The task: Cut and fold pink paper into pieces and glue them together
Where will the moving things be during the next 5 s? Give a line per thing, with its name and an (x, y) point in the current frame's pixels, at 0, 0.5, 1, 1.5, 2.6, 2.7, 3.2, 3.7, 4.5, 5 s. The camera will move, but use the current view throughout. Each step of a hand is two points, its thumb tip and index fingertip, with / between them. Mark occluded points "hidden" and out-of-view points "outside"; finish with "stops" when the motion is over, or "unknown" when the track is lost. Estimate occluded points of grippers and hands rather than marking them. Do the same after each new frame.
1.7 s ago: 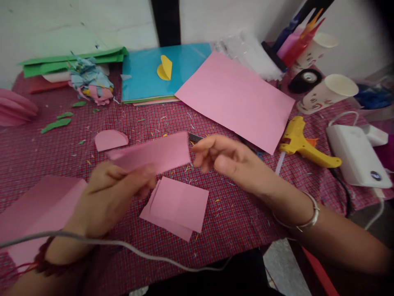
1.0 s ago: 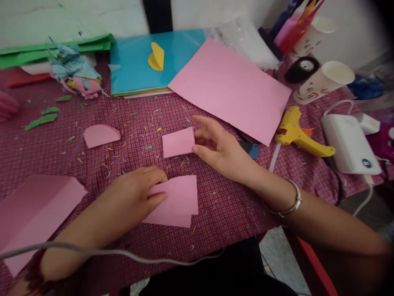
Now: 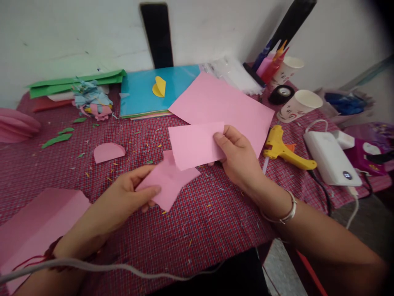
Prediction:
stack of pink paper pieces: (185, 160) (167, 177) (164, 183) (172, 176) (167, 194) (165, 188) (176, 189) (178, 188) (187, 203) (176, 203)
left hand: (163, 188)/(167, 174) (161, 178)/(163, 170) (153, 174)/(162, 168) (138, 171)/(154, 175) (169, 185)/(169, 190) (166, 183)/(168, 188) (165, 196)/(163, 204) (167, 180)/(167, 188) (180, 212)/(179, 226) unknown
right hand: (212, 134)/(213, 139) (189, 177)/(193, 181) (187, 186)/(189, 190) (203, 153)/(208, 159) (181, 205)/(177, 206) (177, 220)/(174, 203) (183, 187)/(193, 187) (187, 182)/(194, 186) (186, 210)/(187, 210) (189, 202)/(194, 211)

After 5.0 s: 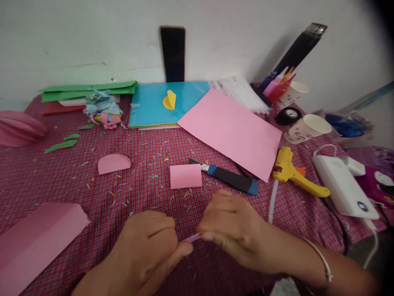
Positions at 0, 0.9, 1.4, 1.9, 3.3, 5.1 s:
small folded pink paper: (185, 176) (182, 175) (175, 193) (177, 207) (175, 196) hidden
stack of pink paper pieces: (191, 238) (182, 256) (190, 244) (183, 248) (193, 217) hidden
right hand: (202, 234)/(205, 243) (197, 248)/(208, 254) (199, 241)/(202, 245) (195, 244)/(197, 250) (205, 216)/(197, 215) (195, 295)/(207, 284)

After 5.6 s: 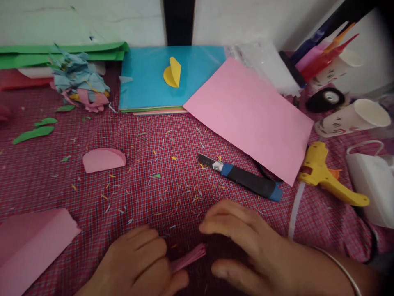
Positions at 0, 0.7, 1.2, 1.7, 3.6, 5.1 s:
stack of pink paper pieces: hidden (192, 243) (198, 254) (189, 245) hidden (161, 191)
long creased pink paper sheet: (32, 247) (32, 247) (32, 247) (32, 247) hidden (182, 175)
right hand: (212, 270)/(201, 240) (208, 244)/(188, 233) (209, 232)/(194, 217) (206, 228)/(194, 228) outside/(133, 260) (217, 189)/(218, 182)

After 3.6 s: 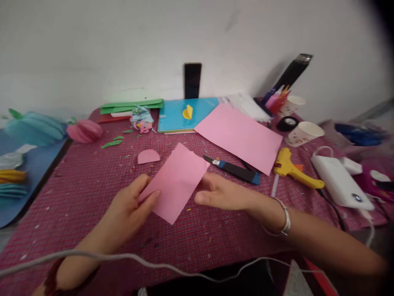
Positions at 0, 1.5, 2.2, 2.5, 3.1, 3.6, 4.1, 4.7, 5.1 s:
long creased pink paper sheet: hidden (194, 176) (179, 169) (179, 169) (178, 167) (200, 179) (200, 193) (196, 198) (203, 219)
right hand: (191, 197)/(176, 183) (215, 164)/(217, 165) (229, 158)/(218, 169) (222, 164)/(221, 172) (227, 164)/(214, 169) (213, 190)/(201, 176) (207, 181)/(202, 182) (202, 191)/(202, 189) (204, 190)/(202, 193)

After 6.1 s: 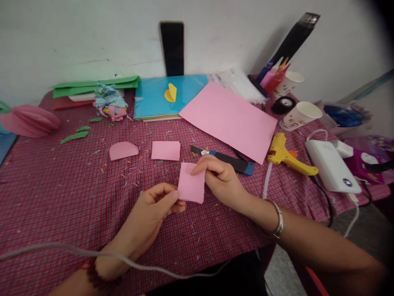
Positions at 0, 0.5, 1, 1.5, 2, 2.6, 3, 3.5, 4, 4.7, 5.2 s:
long creased pink paper sheet: (191, 183) (188, 185) (184, 188) (181, 200) (182, 217) (156, 187) (159, 187) (163, 187) (166, 187) (157, 193) (162, 190)
blue and black utility knife: (227, 161) (227, 161) (227, 161) (227, 161) (227, 161) (218, 157) (208, 183) (207, 187) (205, 188) (202, 187) (199, 184)
left hand: (183, 191)/(179, 199) (177, 194)/(175, 206) (165, 195)/(172, 202) (177, 201)/(176, 202) (178, 206)/(169, 226) (158, 172)/(158, 183) unknown
right hand: (202, 169)/(193, 178) (197, 175)/(190, 163) (198, 190)/(185, 180) (190, 195)/(194, 202) (181, 213)/(206, 211) (223, 169)/(212, 155) (223, 193)/(200, 179) (219, 193)/(197, 184) (215, 195)/(194, 186) (212, 196)/(191, 185) (208, 192)/(192, 173)

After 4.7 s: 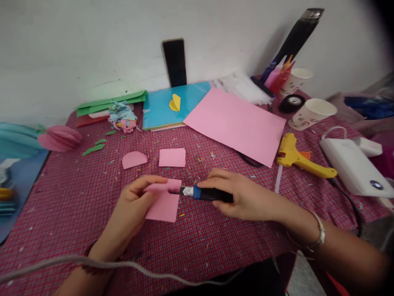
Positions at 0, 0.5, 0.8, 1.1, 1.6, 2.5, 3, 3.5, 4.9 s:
long creased pink paper sheet: (164, 200) (169, 197) (171, 215) (165, 231) (172, 221) (151, 199) (157, 202) (167, 216) (173, 198)
blue and black utility knife: (206, 193) (204, 190) (203, 203) (203, 208) (203, 202) (205, 192) (202, 202) (205, 200) (206, 195)
left hand: (164, 188)/(164, 183) (177, 195)/(172, 187) (180, 216)/(171, 231) (174, 230)/(169, 241) (179, 219)/(177, 224) (154, 190)/(148, 196) (155, 190)/(155, 197) (167, 201)/(162, 219) (165, 202)/(161, 210)
right hand: (218, 202)/(196, 191) (214, 198)/(197, 180) (208, 211)/(195, 198) (207, 217)/(199, 203) (210, 209)/(197, 197) (212, 199)/(200, 189) (211, 211)/(204, 209) (212, 210)/(207, 207) (208, 202)/(200, 193)

